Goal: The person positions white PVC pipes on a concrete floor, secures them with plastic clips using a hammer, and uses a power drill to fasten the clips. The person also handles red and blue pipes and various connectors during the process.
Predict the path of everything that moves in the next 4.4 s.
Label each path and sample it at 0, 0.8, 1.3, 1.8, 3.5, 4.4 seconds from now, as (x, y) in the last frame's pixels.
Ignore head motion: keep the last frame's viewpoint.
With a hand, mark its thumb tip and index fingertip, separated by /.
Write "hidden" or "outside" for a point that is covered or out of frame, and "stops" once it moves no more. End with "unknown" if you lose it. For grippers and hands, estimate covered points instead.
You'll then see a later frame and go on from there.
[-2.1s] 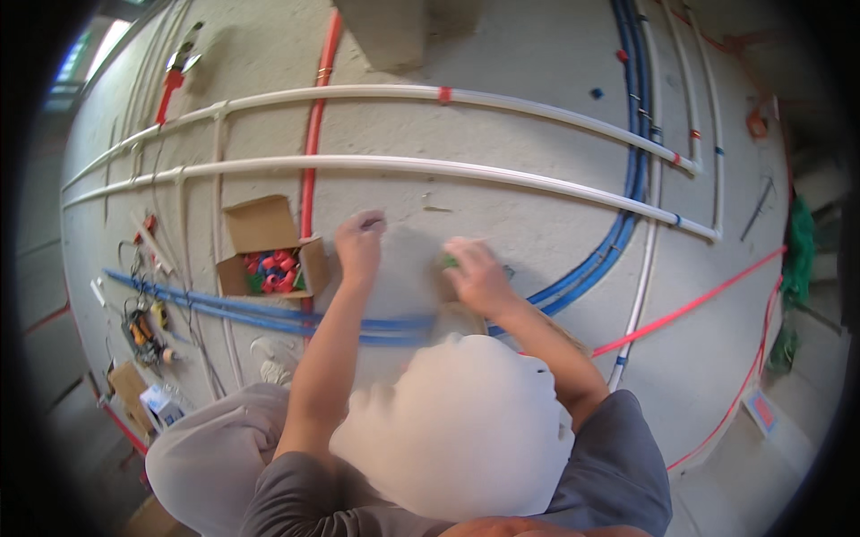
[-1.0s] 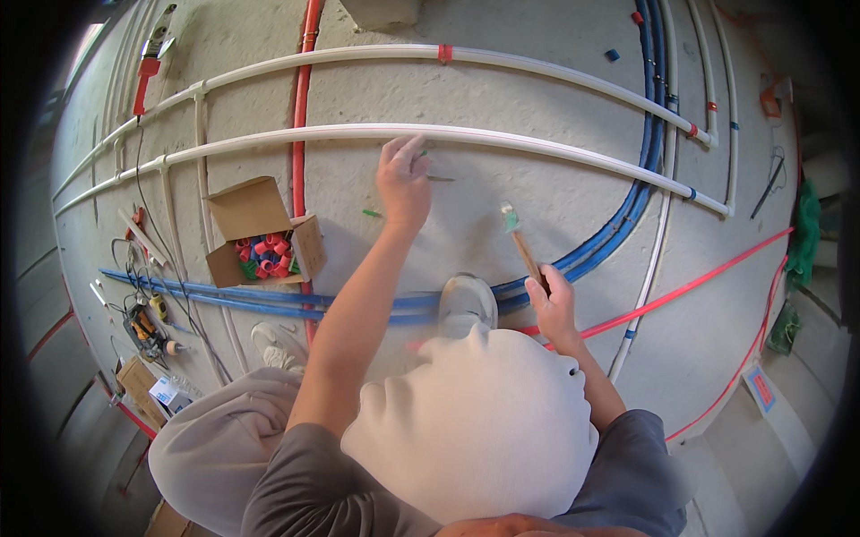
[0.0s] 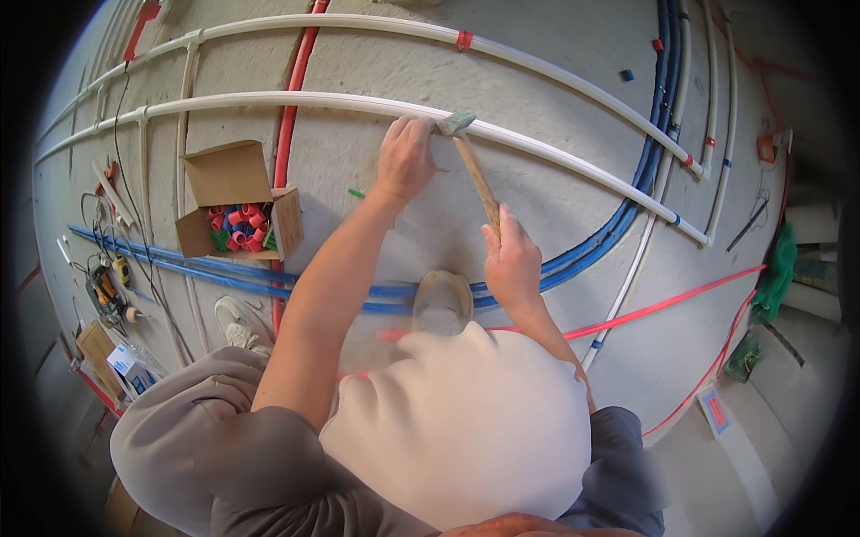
wooden-handled hammer: (478, 179) (470, 171) (484, 164) (484, 222) stops
blue pipe clip: (626, 75) (626, 75) (626, 75) (626, 75) (461, 200) (438, 119)
left hand: (426, 134)/(431, 128) (412, 117)/(412, 101) (409, 115)/(413, 104) (403, 118)/(407, 104) (451, 214)/(436, 184) (428, 127)/(433, 112)
right hand: (487, 232)/(500, 207) (483, 228)/(495, 202) (491, 218)/(501, 184) (560, 206)/(585, 179) (467, 194)/(462, 198) (444, 128)/(447, 116)

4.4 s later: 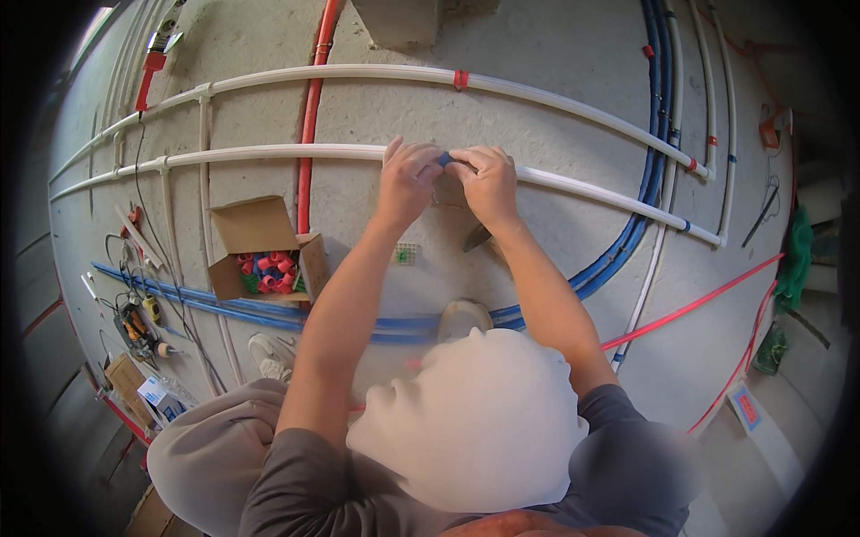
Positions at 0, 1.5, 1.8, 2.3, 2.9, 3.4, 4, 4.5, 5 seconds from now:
wooden-handled hammer: (489, 243) (489, 243) (489, 243) (489, 243) (516, 257) (509, 253) (507, 244) (517, 223) (510, 222)
red pipe clip: (648, 51) (601, 53) (376, 122) (217, 118) stops
left hand: (437, 167)/(440, 152) (437, 188)/(444, 158) (439, 182)/(443, 152) (272, 263)/(263, 256) (372, 263)/(370, 246) (422, 205)/(424, 201) (432, 174)/(438, 162) (431, 170)/(435, 157) (430, 171)/(434, 155)
right hand: (452, 166)/(454, 155) (601, 60)/(602, 55) (394, 111)/(396, 102) (283, 88)/(301, 69) (534, 280)/(542, 262) (522, 285)/(533, 272) (512, 281)/(515, 264) (512, 269)/(515, 245) (508, 266)/(507, 246)

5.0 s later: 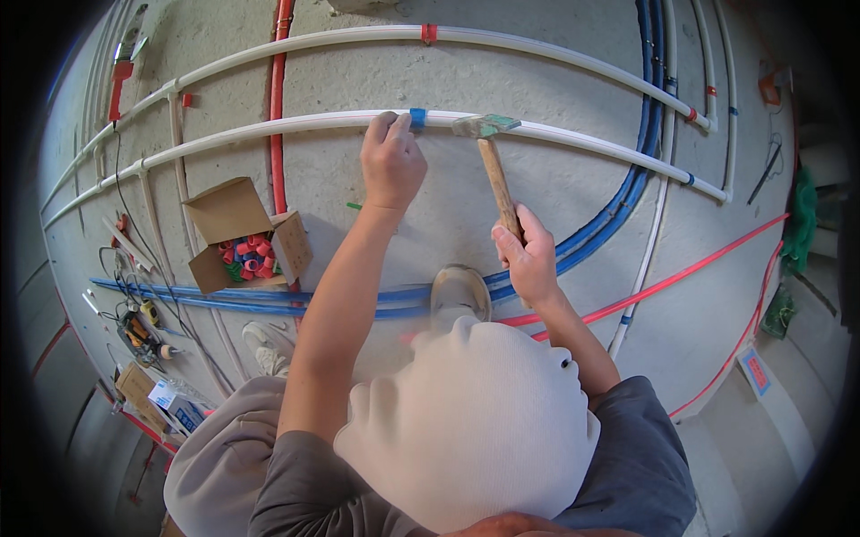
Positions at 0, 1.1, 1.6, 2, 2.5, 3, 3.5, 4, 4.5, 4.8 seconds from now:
wooden-handled hammer: (496, 179) (465, 165) (495, 166) (503, 158) (473, 174) (460, 169) (503, 163) (498, 153) (457, 169) (491, 179)
left hand: (406, 132)/(408, 115) (419, 133)/(426, 110) (399, 128)/(403, 110) (429, 138)/(432, 113) (414, 134)/(429, 108) (404, 127)/(421, 90) (401, 124)/(413, 83) (395, 123)/(405, 76) stops
right hand: (498, 227)/(496, 205) (485, 216)/(490, 179) (496, 217)/(501, 190) (496, 213)/(492, 202) (479, 218)/(487, 181) (475, 212)/(482, 178) (479, 215)/(475, 214) (483, 202)/(484, 182) (477, 206)/(484, 172) (479, 216)/(486, 183)

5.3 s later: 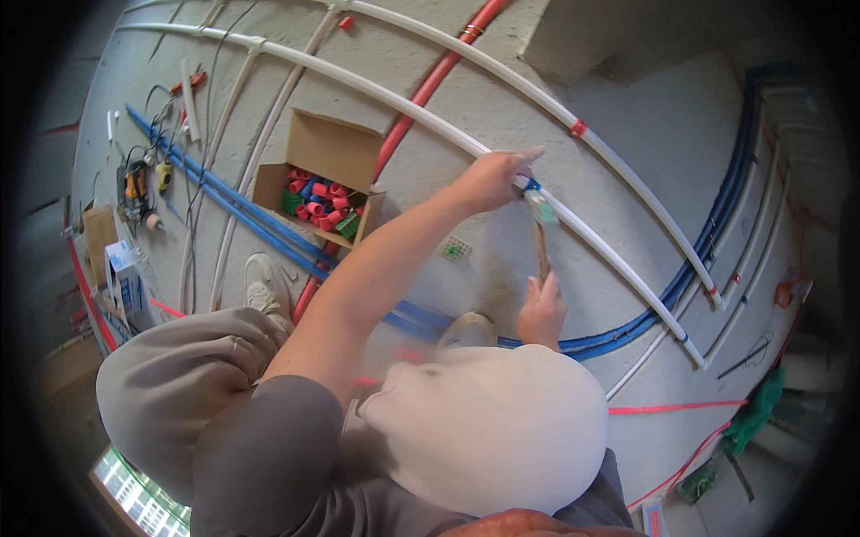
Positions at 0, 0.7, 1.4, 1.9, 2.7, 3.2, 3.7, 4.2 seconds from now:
wooden-handled hammer: (540, 244) (546, 244) (518, 212) (499, 249) (235, 115) (288, 126) stops
cardboard box of pipe clips: (320, 191) (320, 191) (328, 189) (336, 190) (160, 162) (119, 181) (113, 158) (132, 118)
left hand: (519, 189)/(539, 160) (499, 187)/(530, 163) (305, 188)/(321, 163) (324, 170)/(337, 164) (173, 197)/(173, 194) (116, 226)/(118, 225) (109, 213)/(106, 216) (136, 155)/(140, 155)
right hand: (529, 279)/(546, 261) (536, 277)/(553, 259) (504, 247)/(517, 228) (470, 300)/(484, 282) (238, 140)/(241, 118) (282, 77)/(288, 58) (294, 69)/(302, 57) (297, 66)/(305, 54)

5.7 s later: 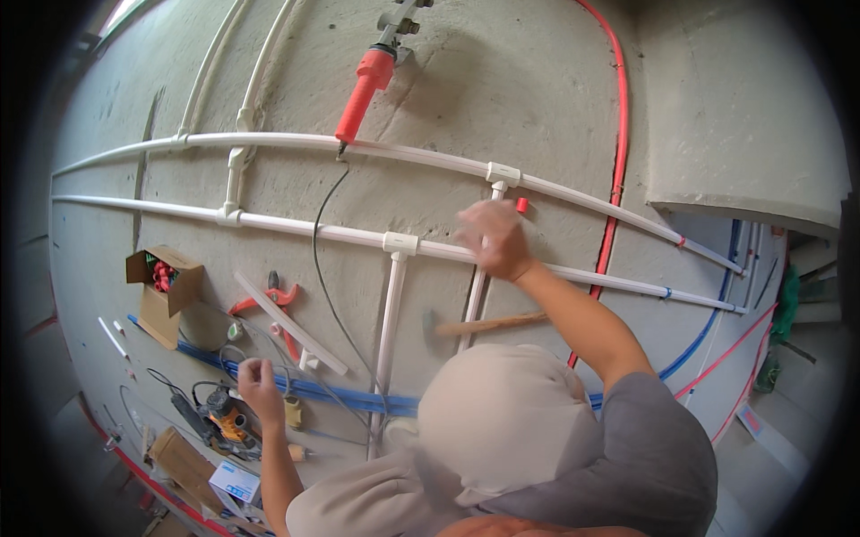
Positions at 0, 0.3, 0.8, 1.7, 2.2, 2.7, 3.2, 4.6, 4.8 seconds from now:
small grid holder with green nails: (635, 350) (635, 350) (635, 350) (635, 350) (635, 350) (630, 348) hidden (519, 316) (532, 313)
left hand: (265, 361)/(263, 365) (299, 352)/(296, 348) (341, 413)/(336, 410) (170, 270)/(174, 273) (151, 267)/(144, 262) (154, 206)/(144, 201) (476, 275)/(477, 272) (506, 298)/(505, 302) (523, 317)/(524, 303)
right hand: (465, 230)/(468, 218) (515, 157)/(525, 138) (513, 159)/(522, 140) (559, 236)/(557, 226) (515, 370)/(517, 359) (620, 347)/(632, 337) (612, 334)/(617, 328) (521, 308)/(513, 296) (546, 305)/(533, 296)

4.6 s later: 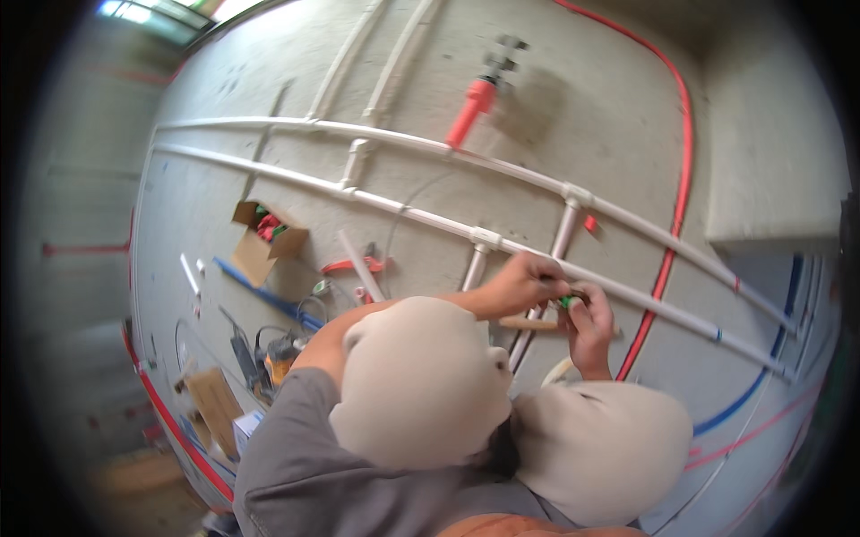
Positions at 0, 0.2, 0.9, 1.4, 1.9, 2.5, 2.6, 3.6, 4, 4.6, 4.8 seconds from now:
small grid holder with green nails: (570, 299) (575, 301) (565, 307) (581, 301) (574, 282) (577, 285) (576, 291) hidden hidden hidden hidden
left hand: (563, 287)/(562, 293) (574, 307)/(577, 295) (558, 304)/(565, 297) (554, 295)/(557, 286) (552, 291)/(560, 286) (541, 282)/(543, 277) (535, 281)/(538, 273) (529, 278)/(531, 273) (538, 278)/(539, 269) (564, 270)/(563, 293) (573, 268)/(584, 293)
right hand: (574, 298)/(570, 290) (596, 299)/(587, 293) (580, 294)/(567, 284) (568, 294)/(559, 284) (561, 289)/(559, 280) (568, 284)/(555, 273) (551, 285)/(546, 277) (543, 291)/(540, 290) (562, 341)/(557, 340) (683, 296)/(673, 294) (559, 270)/(557, 267)

